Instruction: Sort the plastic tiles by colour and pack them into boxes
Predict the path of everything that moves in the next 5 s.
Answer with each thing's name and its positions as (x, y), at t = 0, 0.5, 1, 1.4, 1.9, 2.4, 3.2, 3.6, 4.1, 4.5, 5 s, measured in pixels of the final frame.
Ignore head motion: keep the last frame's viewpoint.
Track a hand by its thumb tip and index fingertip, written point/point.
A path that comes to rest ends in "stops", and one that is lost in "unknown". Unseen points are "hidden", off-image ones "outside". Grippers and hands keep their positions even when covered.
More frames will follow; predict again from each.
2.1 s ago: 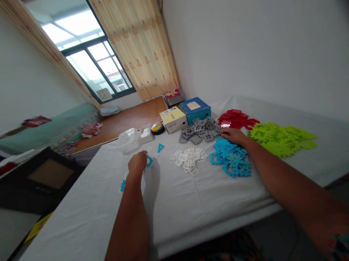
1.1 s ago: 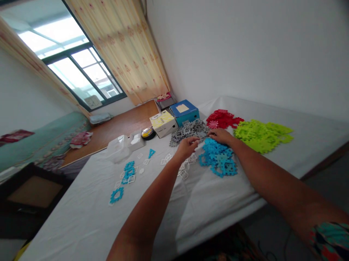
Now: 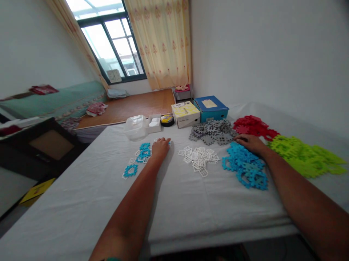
blue triangular tile: hidden hidden (164, 142) (235, 145) hidden hidden hidden hidden hidden hidden hidden
blue gear-edged tile: (146, 153) (146, 153) (146, 153) (146, 153) (146, 153) (147, 152) (156, 145) (236, 157) hidden hidden hidden
blue gear-edged tile: (145, 146) (145, 146) (145, 146) (145, 146) (145, 146) (145, 146) (145, 146) (145, 146) (145, 146) (156, 146) (170, 146)
left hand: (167, 144)/(170, 140) (168, 145)/(166, 144) (163, 137)/(162, 138) (236, 141)/(230, 144) (198, 142)/(199, 142) (151, 152)/(148, 147) (154, 140)/(154, 138) (235, 150)/(234, 148) (229, 143)/(229, 142) (162, 143)/(161, 140) (151, 141)/(152, 142)

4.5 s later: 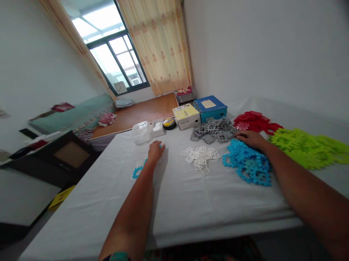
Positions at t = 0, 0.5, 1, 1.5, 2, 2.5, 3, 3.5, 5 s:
blue gear-edged tile: (162, 148) (174, 147) (187, 146) (243, 141) hidden hidden hidden hidden hidden
blue gear-edged tile: (149, 161) (149, 161) (149, 161) (149, 161) (149, 161) (149, 163) (147, 159) (159, 146) hidden
left hand: (165, 145)/(164, 142) (155, 145)/(156, 145) (186, 138)/(186, 136) (247, 139)/(249, 139) (179, 149)/(182, 147) (151, 169)/(155, 159) (148, 162)/(151, 150) (161, 148)/(161, 148) (138, 168)/(138, 163)

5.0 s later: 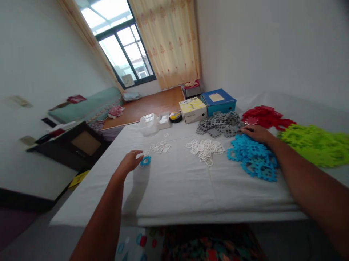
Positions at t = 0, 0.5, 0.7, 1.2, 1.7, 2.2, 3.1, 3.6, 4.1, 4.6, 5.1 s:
blue gear-edged tile: (146, 161) (146, 154) (160, 142) (253, 135) hidden hidden hidden hidden hidden hidden hidden
small white tile: hidden hidden hidden hidden hidden hidden hidden (165, 142) (194, 138) hidden hidden
left hand: (145, 157)/(145, 153) (146, 153)/(146, 157) (160, 144)/(159, 146) (247, 136)/(252, 132) (195, 143)/(197, 139) (168, 148)/(168, 145) (170, 140)/(169, 136) (165, 144)/(167, 141) (192, 140)/(195, 137) (158, 152)/(158, 145) (166, 145)/(167, 143)

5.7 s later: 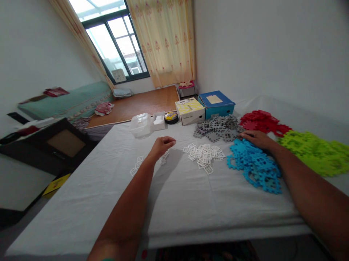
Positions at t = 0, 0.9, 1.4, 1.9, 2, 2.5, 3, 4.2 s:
small white tile: hidden (161, 147) (163, 148) (188, 147) hidden hidden hidden hidden
small white tile: hidden hidden hidden hidden hidden (165, 152) (178, 146) hidden
left hand: (175, 143)/(175, 143) (163, 150)/(164, 145) (164, 148)/(163, 148) (185, 145)/(186, 143) (178, 148)/(178, 144) (164, 155)/(167, 151) (177, 145)/(178, 145) (164, 154)/(170, 153)

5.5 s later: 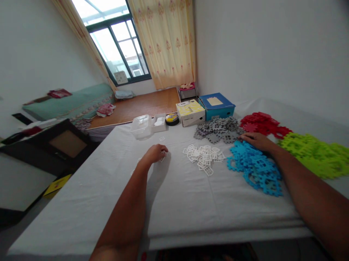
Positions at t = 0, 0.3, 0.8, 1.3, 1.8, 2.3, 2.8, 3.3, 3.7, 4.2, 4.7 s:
small white tile: (164, 153) (166, 153) (185, 151) hidden hidden hidden hidden hidden hidden hidden hidden
small white tile: hidden hidden hidden (167, 153) (167, 151) (187, 150) hidden hidden hidden hidden hidden
small white tile: hidden hidden hidden hidden hidden hidden (166, 155) (169, 152) (190, 151) hidden hidden
left hand: (165, 155)/(169, 153) (168, 150)/(170, 151) (185, 150)/(187, 150) (170, 156)/(171, 149) (169, 147)/(170, 151) (184, 156)/(185, 150) (165, 159)/(167, 157) (169, 155)/(170, 151) (187, 152)/(190, 149) (176, 149)/(175, 143) (153, 159)/(154, 155)

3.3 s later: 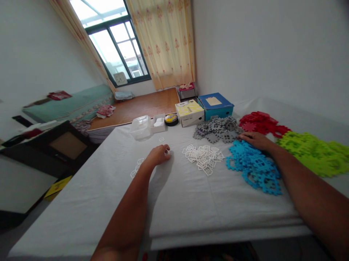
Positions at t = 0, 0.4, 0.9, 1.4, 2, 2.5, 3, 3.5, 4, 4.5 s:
small white tile: (168, 152) (189, 151) hidden hidden hidden hidden hidden hidden hidden hidden
white square frame tile: (140, 161) (140, 161) (140, 161) (144, 160) (148, 158) (163, 148) (163, 150) (163, 150) (173, 149) (184, 148)
white square frame tile: (134, 173) (134, 173) (134, 173) (134, 173) (134, 173) (145, 162) (154, 152) (162, 144) (159, 149) (156, 154)
left hand: (169, 155)/(169, 151) (186, 152)/(189, 149) (175, 149)/(174, 144) (152, 160)/(153, 156) (147, 162)/(150, 156) (164, 147)/(164, 149) (153, 163)/(149, 155) (165, 144)/(164, 145) (162, 150)/(164, 150) (182, 149)/(184, 147)

